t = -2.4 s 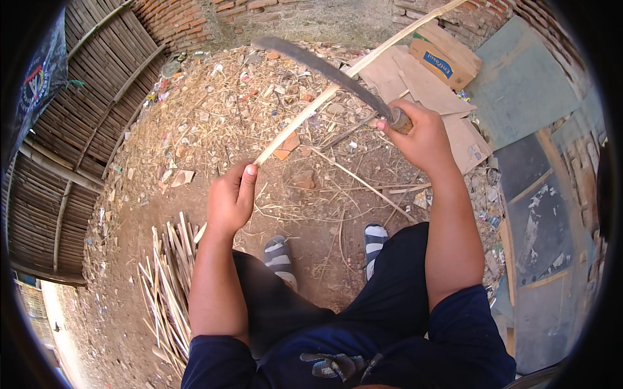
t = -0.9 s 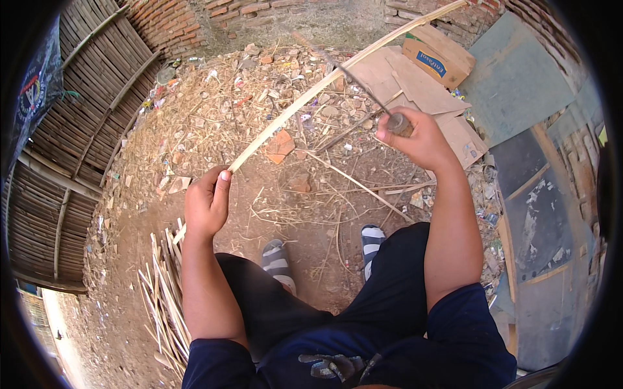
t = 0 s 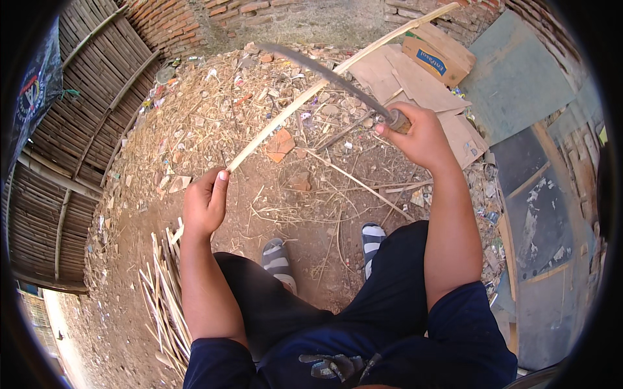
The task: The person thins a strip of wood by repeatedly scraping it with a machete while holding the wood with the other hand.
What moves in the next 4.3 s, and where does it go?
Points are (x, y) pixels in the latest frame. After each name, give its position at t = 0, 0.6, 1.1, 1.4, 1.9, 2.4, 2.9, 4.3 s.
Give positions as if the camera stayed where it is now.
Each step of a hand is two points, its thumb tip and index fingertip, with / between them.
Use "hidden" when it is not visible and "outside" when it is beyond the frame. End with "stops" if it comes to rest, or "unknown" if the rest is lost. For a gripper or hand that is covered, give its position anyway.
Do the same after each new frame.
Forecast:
machete with wooden handle: (342, 82) (344, 82) (394, 53) (416, 56) (412, 57) (376, 50) (314, 94) (342, 89)
long pale wood strip: (297, 104) (299, 105) (305, 107) (329, 128) (341, 129) (294, 143) (272, 131) (280, 135)
left hand: (225, 172)/(225, 174) (226, 171)/(226, 179) (230, 172)/(232, 179) (245, 180)/(243, 187) (276, 188)/(255, 152) (257, 182)/(245, 167) (242, 183)/(226, 174) (242, 186)/(228, 175)
right hand: (376, 133)/(385, 114) (379, 128)/(388, 114) (387, 111)/(391, 104) (388, 98)/(382, 95) (371, 95)/(367, 84) (358, 115)/(362, 105) (359, 130)/(369, 114) (378, 127)/(388, 110)

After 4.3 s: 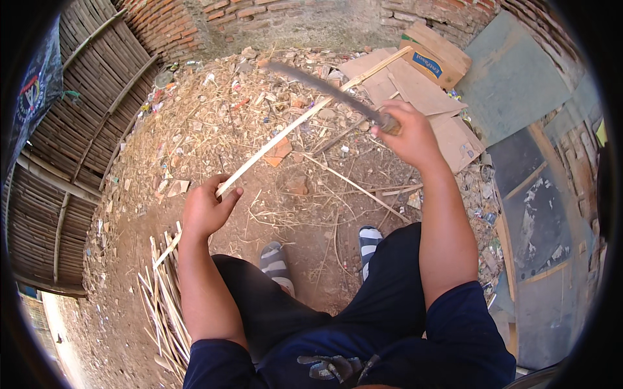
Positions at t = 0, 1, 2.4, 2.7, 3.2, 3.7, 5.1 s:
machete with wooden handle: (336, 93) (325, 101) (296, 132) (376, 62) (300, 115) (295, 134) (299, 137)
right hand: (372, 131)/(381, 114) (365, 135)/(371, 118) (351, 145)/(351, 129) (390, 115)/(401, 109) (354, 140)/(361, 122) (351, 152)/(354, 133) (352, 149)/(358, 132)

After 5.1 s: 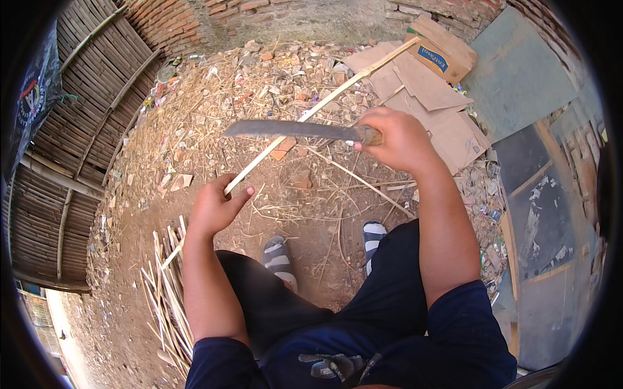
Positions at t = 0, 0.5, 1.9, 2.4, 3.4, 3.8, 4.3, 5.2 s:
machete with wooden handle: (307, 129) (338, 92) (326, 86) (351, 74) (311, 113) (369, 67) (358, 72) (374, 69)
right hand: (361, 143)/(367, 125) (377, 133)/(386, 118) (366, 131)/(375, 116) (379, 120)/(389, 110) (363, 137)/(370, 120) (393, 114)/(403, 104) (385, 118)/(394, 107) (396, 114)/(405, 103)

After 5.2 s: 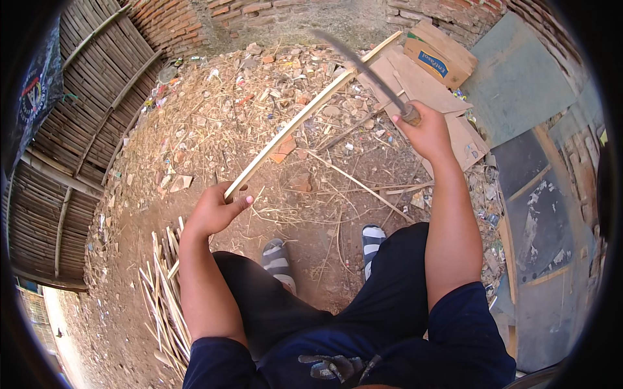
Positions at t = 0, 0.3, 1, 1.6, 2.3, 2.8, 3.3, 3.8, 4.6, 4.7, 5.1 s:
machete with wooden handle: (371, 74) (316, 114) (311, 114) (305, 127) (327, 97) (364, 84) (318, 108) (281, 120) (366, 35) (350, 39) (369, 38)
long pale wood strip: (277, 138) (277, 139) (277, 135) (281, 139) (280, 137) (278, 143) (262, 140) (253, 141) (266, 127) (263, 127) (269, 125)
left hand: (252, 200)/(242, 190) (251, 205)/(243, 194) (252, 207)/(245, 193) (254, 205)/(247, 193) (256, 203)/(246, 189) (256, 213)/(242, 192) (239, 216)/(232, 206) (226, 225)/(222, 217) (215, 214)/(208, 203) stops
right hand: (392, 119)/(402, 108) (368, 134)/(374, 118) (364, 137)/(368, 121) (360, 144)/(363, 129) (361, 136)/(373, 122) (387, 127)/(398, 118) (365, 134)/(373, 121) (348, 130)/(352, 115) (390, 93)/(403, 85) (382, 97)/(395, 88) (396, 94)/(410, 87)

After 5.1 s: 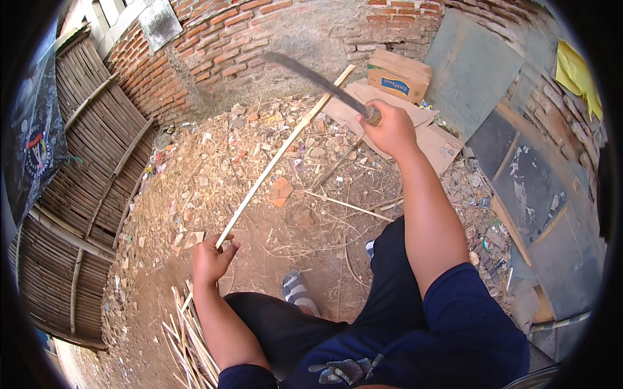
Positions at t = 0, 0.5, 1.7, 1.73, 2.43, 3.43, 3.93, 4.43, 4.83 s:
machete with wooden handle: (327, 86) (312, 109) (316, 98) (309, 107) (309, 115) (338, 96) (342, 94) (304, 122) (308, 111)
left hand: (236, 246)/(228, 238) (248, 248)/(241, 238) (246, 249)/(240, 241) (246, 249)/(240, 241) (249, 248)/(243, 239) (247, 247)/(240, 238) (246, 246)/(240, 239) (235, 234)/(227, 230) (224, 227)/(216, 223)
right hand: (356, 121)/(365, 112) (351, 134)/(355, 122) (356, 130)/(359, 119) (354, 131)/(357, 120) (349, 138)/(355, 129) (348, 148)/(350, 146) (351, 145)/(352, 144) (349, 141)/(354, 131) (348, 139)/(355, 130)

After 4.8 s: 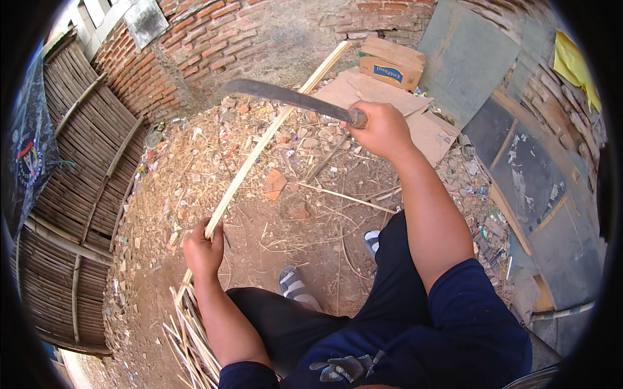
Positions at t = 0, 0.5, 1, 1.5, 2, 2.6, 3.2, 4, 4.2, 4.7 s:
machete with wooden handle: (300, 100) (283, 123) (269, 152) (263, 171) (282, 128) (286, 121) (294, 104) (361, 53) (367, 54) (360, 54)
long pale wood strip: (254, 155) (250, 155) (254, 155) (257, 157) (259, 156) (263, 160) (264, 159) (274, 162) stops
left hand: (217, 225)/(209, 222) (221, 223)/(214, 223) (231, 223)/(221, 221) (236, 223)/(226, 221) (235, 224)/(225, 221) (243, 232)/(235, 228) (243, 235)/(235, 228) (247, 243)/(239, 237) stops
right hand: (343, 128)/(350, 119) (333, 142)/(339, 128) (329, 154)/(324, 142) (324, 163)/(319, 153) (339, 139)/(341, 128) (345, 133)/(343, 121) (348, 126)/(351, 114) (384, 95)/(396, 89) (386, 96)/(397, 93) (379, 99)/(388, 92)

